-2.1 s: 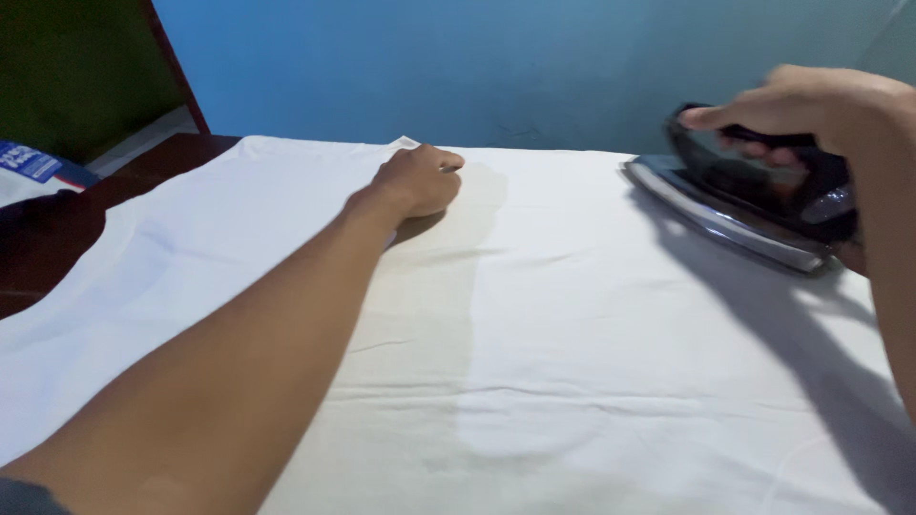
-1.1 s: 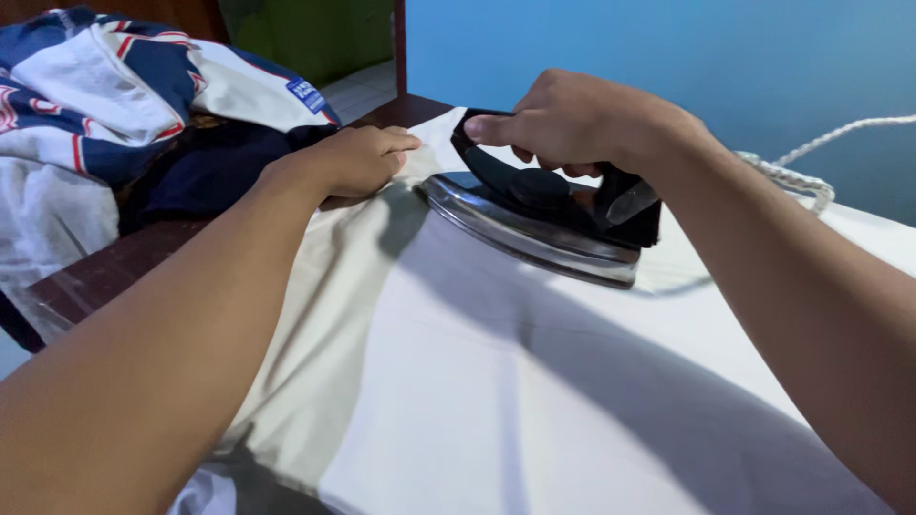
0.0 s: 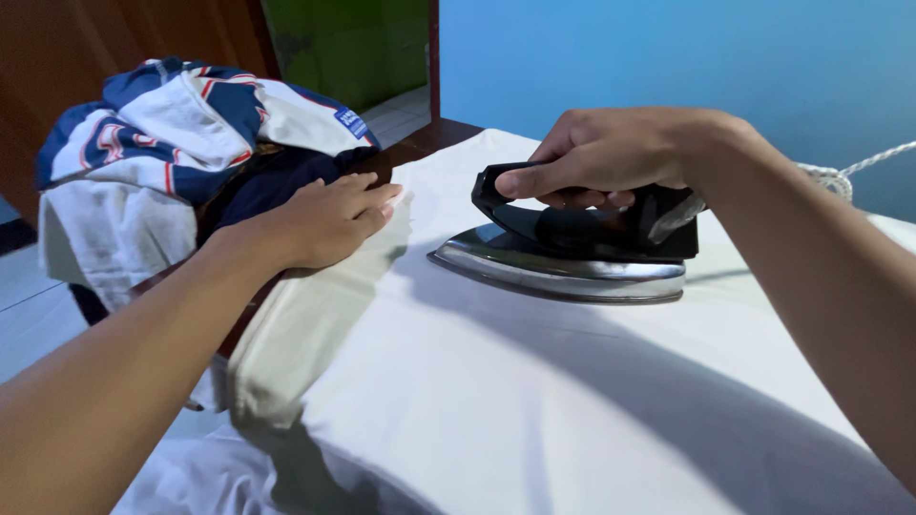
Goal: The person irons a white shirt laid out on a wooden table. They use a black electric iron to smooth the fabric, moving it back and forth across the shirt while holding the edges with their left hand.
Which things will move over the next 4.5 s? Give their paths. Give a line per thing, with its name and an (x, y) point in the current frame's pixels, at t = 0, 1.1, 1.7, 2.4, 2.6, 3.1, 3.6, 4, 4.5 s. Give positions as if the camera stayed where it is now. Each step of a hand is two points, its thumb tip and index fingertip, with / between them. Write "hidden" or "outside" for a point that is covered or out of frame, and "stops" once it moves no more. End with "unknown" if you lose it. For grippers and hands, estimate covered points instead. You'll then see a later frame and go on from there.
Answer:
black electric iron: (572, 240) (446, 266) (449, 263) (463, 258) (529, 243) (736, 221) outside outside (700, 226)
white shirt: (544, 343) (530, 357) (535, 361) (534, 357) (542, 343) (570, 315) (601, 330) (608, 330) (574, 322)
left hand: (385, 213)/(397, 187) (376, 241)/(365, 204) (376, 243)/(361, 204) (376, 218)/(375, 201) (378, 207)/(383, 190) (539, 226)/(533, 174) (745, 279)/(725, 232) (684, 203)/(685, 180) (474, 171)/(480, 153)
right hand: (495, 194)/(578, 214) (334, 207)/(404, 213) (320, 204)/(387, 190) (366, 199)/(457, 221) (443, 180)/(529, 200) (663, 139)/(738, 181) (910, 115)/outside (856, 130)/outside (629, 143)/(706, 187)

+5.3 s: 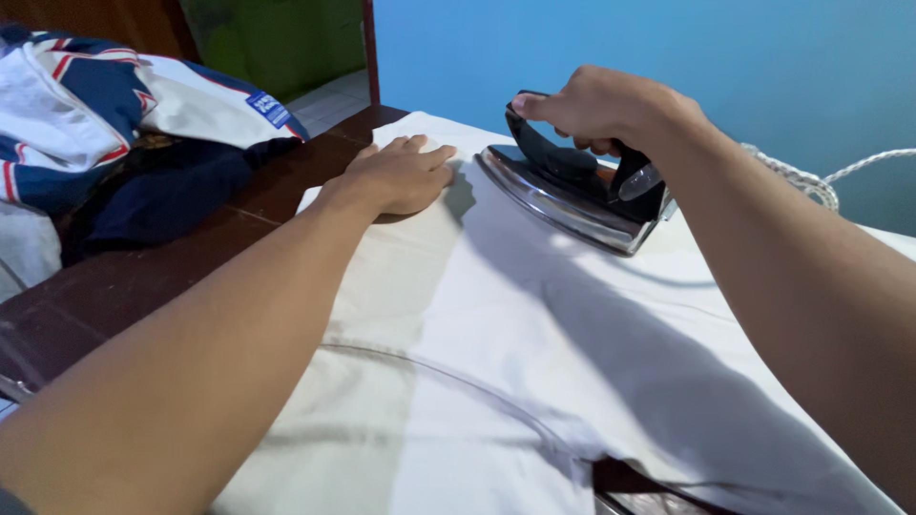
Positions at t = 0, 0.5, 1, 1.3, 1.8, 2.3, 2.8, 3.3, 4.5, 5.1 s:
black electric iron: (572, 183) (606, 209) (615, 193) (617, 187) (629, 201) (637, 193) (640, 211) (645, 188) (654, 197) (601, 171)
white shirt: (522, 315) (537, 294) (520, 298) (534, 309) (524, 307) (528, 305) (524, 303) (527, 301) (534, 303) (547, 308)
left hand: (443, 172)/(449, 146) (435, 147)/(428, 141) (458, 157)/(465, 132) (477, 163)/(485, 143) (471, 161)/(484, 145) (475, 165)/(488, 147) (467, 160)/(474, 135) (478, 162)/(475, 153) (490, 166)/(486, 142) (490, 172)/(476, 119)
right hand: (516, 105)/(576, 145) (533, 145)/(606, 171) (548, 119)/(623, 151) (557, 107)/(625, 145) (557, 134)/(631, 166) (575, 119)/(641, 157) (571, 157)/(642, 182) (587, 111)/(653, 155) (592, 120)/(666, 159) (553, 88)/(609, 135)

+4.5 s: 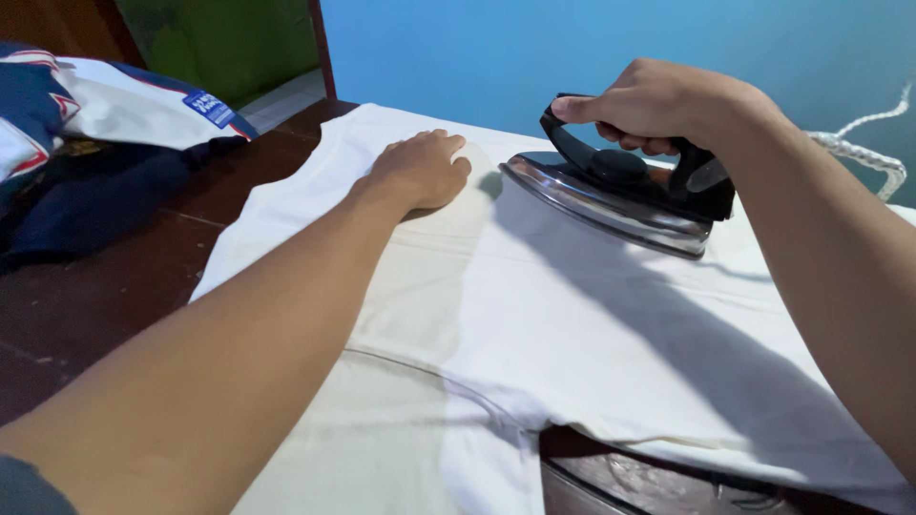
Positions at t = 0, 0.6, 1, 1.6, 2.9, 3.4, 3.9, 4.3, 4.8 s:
black electric iron: (623, 183) (571, 160) (676, 176) (671, 201) (652, 200) (649, 185) (730, 236) (620, 195) (726, 187)
white shirt: (515, 298) (528, 301) (509, 294) (508, 292) (512, 292) (511, 288) (510, 282) stops
left hand: (460, 162)/(456, 138) (461, 168)/(444, 116) (447, 159)/(442, 137) (465, 154)/(439, 143) (472, 158)/(456, 145) (470, 157)/(455, 150) (465, 154)/(446, 140) stops
right hand: (556, 109)/(632, 144) (516, 79)/(576, 124) (626, 92)/(683, 137) (603, 141)/(675, 166) (584, 123)/(651, 158) (581, 106)/(662, 144) (654, 177)/(743, 204) (551, 116)/(631, 157) (667, 102)/(739, 151)

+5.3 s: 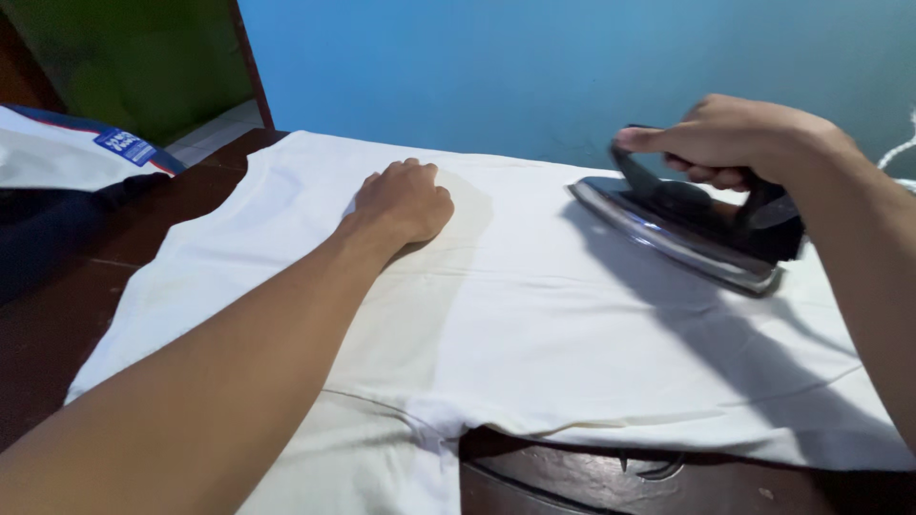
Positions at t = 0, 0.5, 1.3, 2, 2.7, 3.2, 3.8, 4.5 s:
black electric iron: (687, 222) (589, 192) (668, 246) (734, 227) (651, 227) (672, 212) (734, 224) (735, 214)
white shirt: (458, 303) (470, 309) (465, 302) (466, 303) (415, 302) (414, 311) (426, 302) (433, 301)
left hand: (432, 191)/(428, 181) (428, 190)/(427, 167) (421, 186)/(420, 162) (422, 190)/(419, 166) (360, 189)/(361, 168) (462, 188)/(448, 163) (489, 195)/(483, 169) (497, 193)/(484, 166)
right hand: (622, 146)/(692, 181) (523, 123)/(591, 158) (591, 173)/(678, 210) (670, 143)/(742, 188) (574, 166)/(657, 194) (601, 140)/(675, 174) (676, 156)/(743, 191) (670, 141)/(746, 176)

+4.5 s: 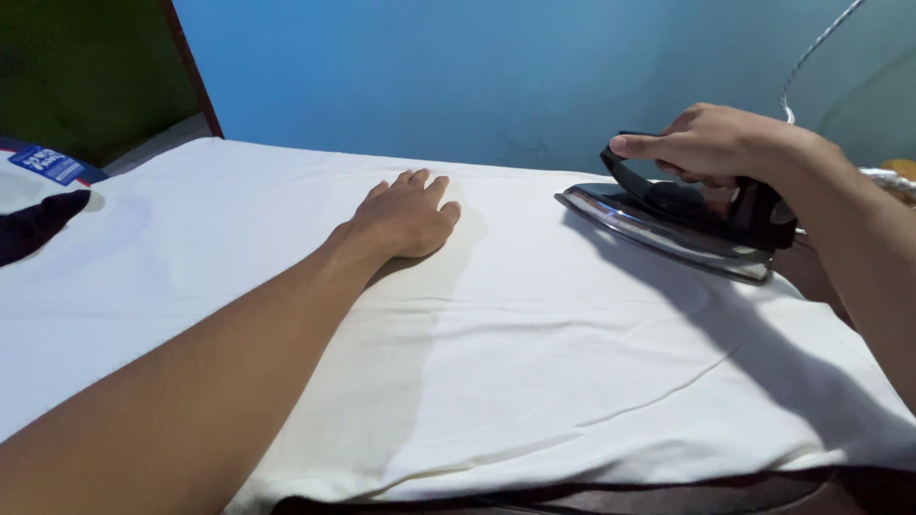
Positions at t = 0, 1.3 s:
black electric iron: (684, 215) (663, 215)
right hand: (618, 145)/(691, 177) (591, 137)/(665, 170)

